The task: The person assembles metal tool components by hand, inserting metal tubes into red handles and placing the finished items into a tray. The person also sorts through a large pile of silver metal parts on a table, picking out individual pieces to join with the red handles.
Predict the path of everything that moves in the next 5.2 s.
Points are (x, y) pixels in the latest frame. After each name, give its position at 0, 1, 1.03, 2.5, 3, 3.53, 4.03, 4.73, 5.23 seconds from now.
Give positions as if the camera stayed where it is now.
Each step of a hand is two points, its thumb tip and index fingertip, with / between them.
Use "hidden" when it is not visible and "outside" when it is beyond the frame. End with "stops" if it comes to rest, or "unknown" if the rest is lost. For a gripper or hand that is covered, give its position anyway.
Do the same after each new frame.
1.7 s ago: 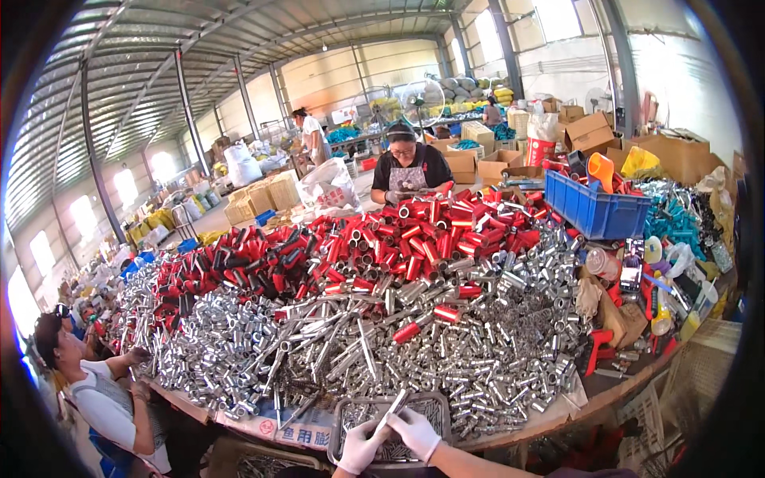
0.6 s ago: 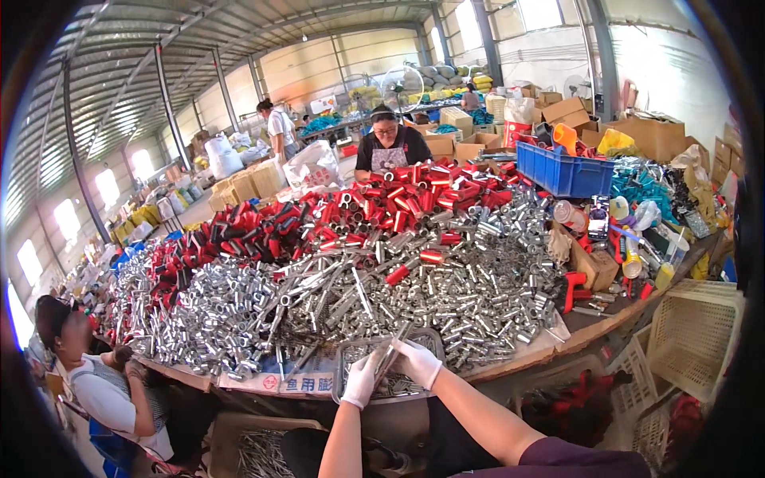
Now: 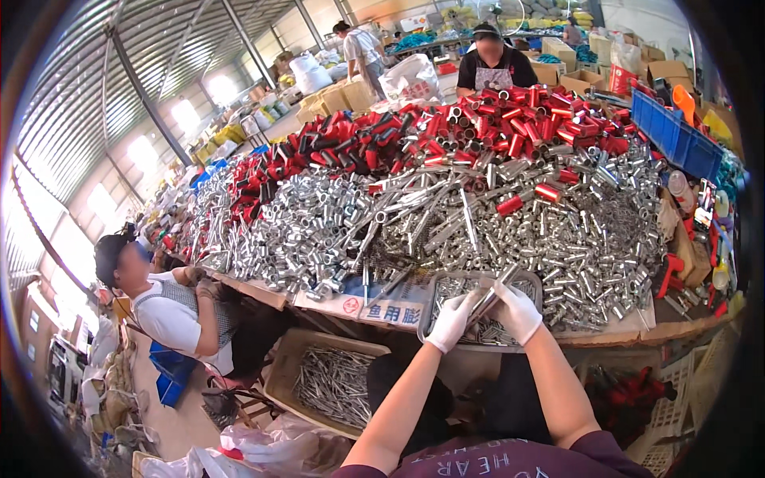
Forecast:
long silver metal tube assembly: (491, 295) (529, 300) (531, 300) (508, 312) stops
left hand: (473, 294)/(485, 296) (472, 304)/(488, 304) (471, 305)/(487, 306) (474, 310)/(485, 314) stops
right hand: (498, 284)/(484, 283) (542, 275)/(521, 284) (543, 275)/(522, 285) (503, 290)/(488, 302) stops

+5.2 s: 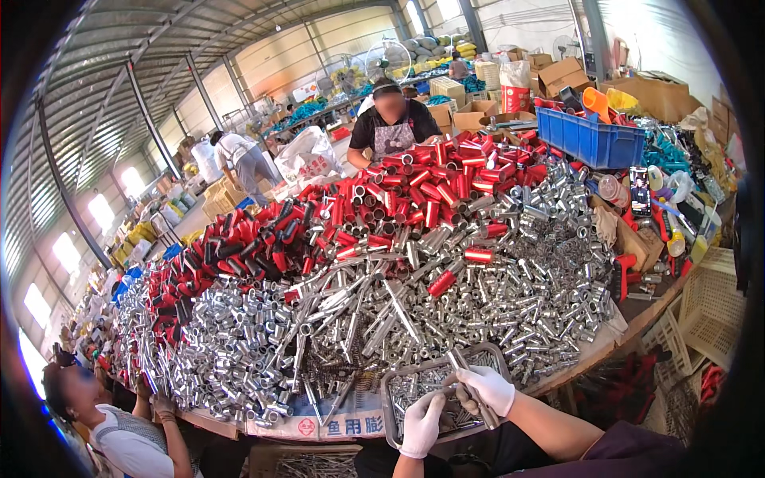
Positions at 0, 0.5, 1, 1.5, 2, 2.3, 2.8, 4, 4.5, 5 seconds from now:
left hand: (438, 397)/(449, 392) (438, 397)/(449, 392) (439, 397)/(450, 392) (438, 397)/(450, 391) (441, 397)/(449, 391) (440, 397)/(449, 391) (441, 396)/(448, 390) (349, 206)/(334, 167) (369, 197)/(351, 162) (401, 245)/(397, 240)

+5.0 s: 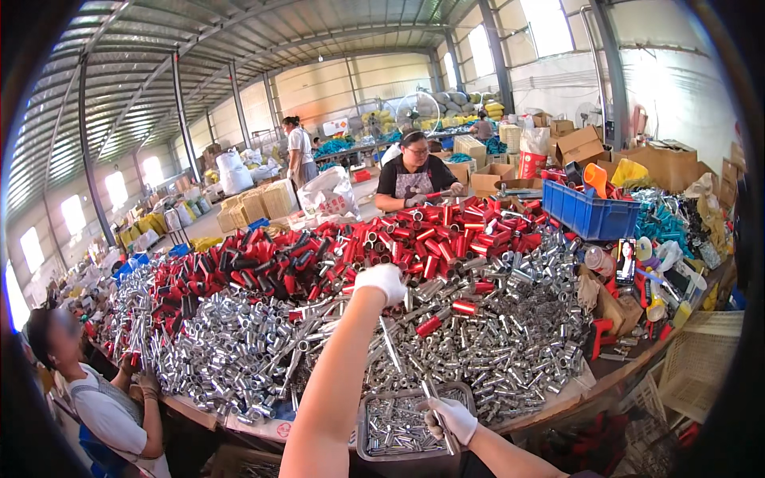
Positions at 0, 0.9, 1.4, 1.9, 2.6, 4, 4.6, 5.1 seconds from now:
long silver metal tube assembly: (441, 417) (442, 419) (442, 420) (442, 419) (442, 420) (449, 416) (451, 417) (435, 435)
red metal sleeve: (428, 326) (423, 323) (423, 325) (425, 326) (426, 326) (420, 324) (359, 375) (347, 445)
left hand: (397, 287)/(395, 283) (430, 332)/(413, 333) (429, 332)/(414, 334) (431, 332)/(415, 334) (432, 332)/(416, 334) (430, 329)/(418, 328) (355, 376)/(358, 363) (355, 455)/(342, 431)
right hand: (430, 401)/(417, 411) (430, 402)/(424, 413) (431, 403)/(428, 416) (431, 404)/(427, 415) (431, 403)/(426, 415) (445, 391)/(438, 404) (445, 389)/(436, 408) (423, 422)/(417, 435)

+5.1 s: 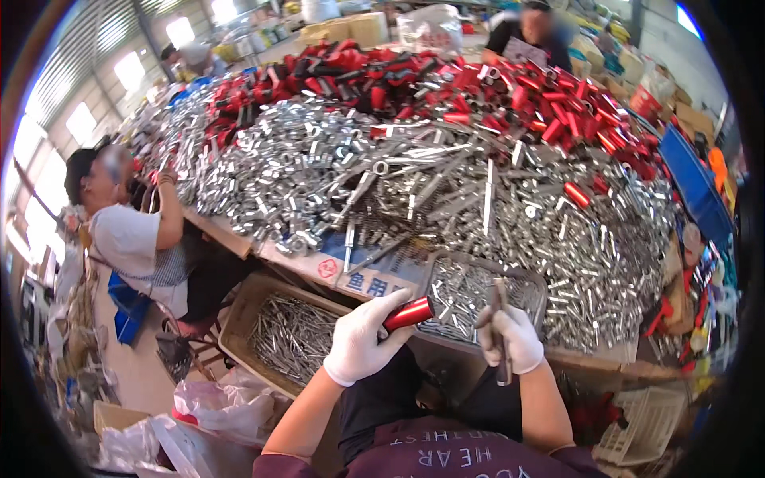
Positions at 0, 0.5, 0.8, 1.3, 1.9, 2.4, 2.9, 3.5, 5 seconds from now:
long silver metal tube assembly: (501, 332) (459, 370) (478, 381) (495, 358) (495, 360) (492, 364) (494, 366) (494, 366) hidden
red metal sleeve: (408, 314) (421, 346) (458, 349) (491, 297) (487, 303) (488, 308) (495, 309) (488, 315) (492, 316)
dark coil spring: hidden hidden hidden (409, 229) (483, 255) (490, 261) (493, 277) (486, 289) hidden
left hand: (407, 328)/(405, 292) (423, 355)/(424, 339) (461, 319)/(454, 322) (424, 252)/(415, 243) (488, 269)/(490, 241) (498, 277)/(497, 242) (501, 267)/(477, 272) (501, 278)/(487, 276) (392, 87)/(375, 99)
right hand: (496, 311)/(481, 324) (442, 387)/(444, 385) (439, 373)/(438, 364) (480, 316)/(466, 314) (474, 325)/(460, 322) (472, 330)/(461, 326) (477, 333)/(468, 326) (471, 339)/(460, 334) (473, 333)/(464, 330)

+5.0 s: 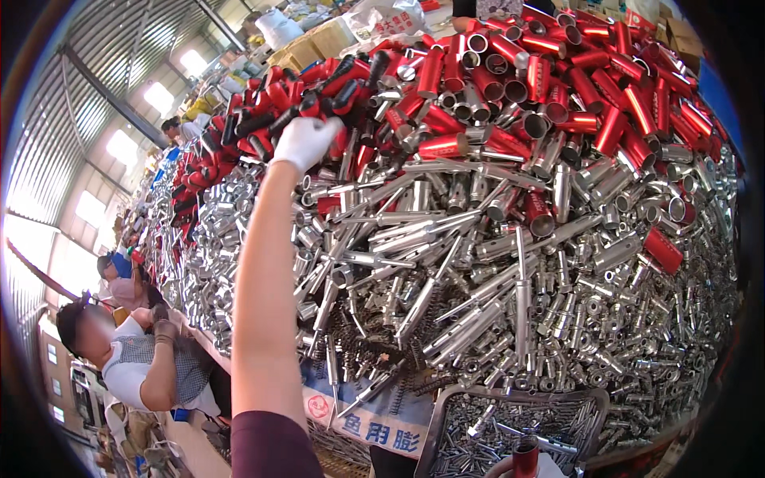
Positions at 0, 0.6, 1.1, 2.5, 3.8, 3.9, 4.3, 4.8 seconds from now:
red metal sleeve: (525, 459) (516, 453) outside outside outside outside outside outside
red and black pistol-grip handle: (329, 129) (384, 162) (493, 450) outside (517, 476) (488, 466) outside hidden
left hand: (339, 123)/(326, 145) (384, 193)/(361, 170) (486, 472)/(473, 433) outside outside outside outside (495, 385)/(491, 360)
right hand: outside/(487, 477) outside/(481, 472) outside outside outside outside outside outside/(514, 475)

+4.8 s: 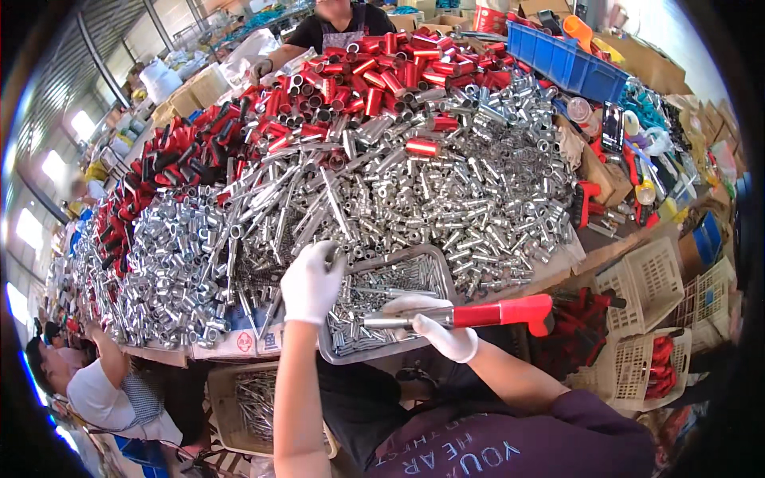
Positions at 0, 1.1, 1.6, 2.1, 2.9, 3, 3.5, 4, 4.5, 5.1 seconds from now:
long silver metal tube assembly: (409, 319) (417, 292) (428, 298) (426, 298) (447, 314) (449, 316) (452, 317) (451, 316) (451, 315) (467, 328)
red metal sleeve: (476, 315) (481, 298) (490, 300) (484, 296) (510, 305) (511, 305) (512, 297) (510, 296) (510, 294) (523, 296)
red and black pistol-grip handle: (534, 314) (522, 306) (527, 309) (521, 301) (552, 304) (554, 303) (550, 293) (544, 293) (546, 292) (567, 284)
small silver nozzle piece: (335, 255) (360, 283) (372, 292) (374, 299) hidden hidden hidden hidden hidden hidden
short silver collar: hidden hidden hidden (202, 242) (383, 334) (390, 333) (399, 347) (400, 348) (395, 344) (417, 354)
left hand: (340, 259)/(331, 244) (343, 282)/(345, 278) (360, 300)/(356, 253) (211, 244)/(209, 245) (375, 330)/(363, 325) (383, 332)/(377, 334) (397, 355)/(391, 329) (407, 358)/(403, 333) (398, 350)/(386, 333) (420, 377)/(414, 350)
right hand: (411, 321)/(387, 316) (429, 284)/(402, 277) (439, 293)/(419, 282) (432, 291)/(412, 284) (447, 314)/(434, 297) (445, 321)/(435, 302) (446, 320)/(441, 302) (444, 317)/(437, 304) (446, 312)/(439, 303) (449, 328)/(445, 321)

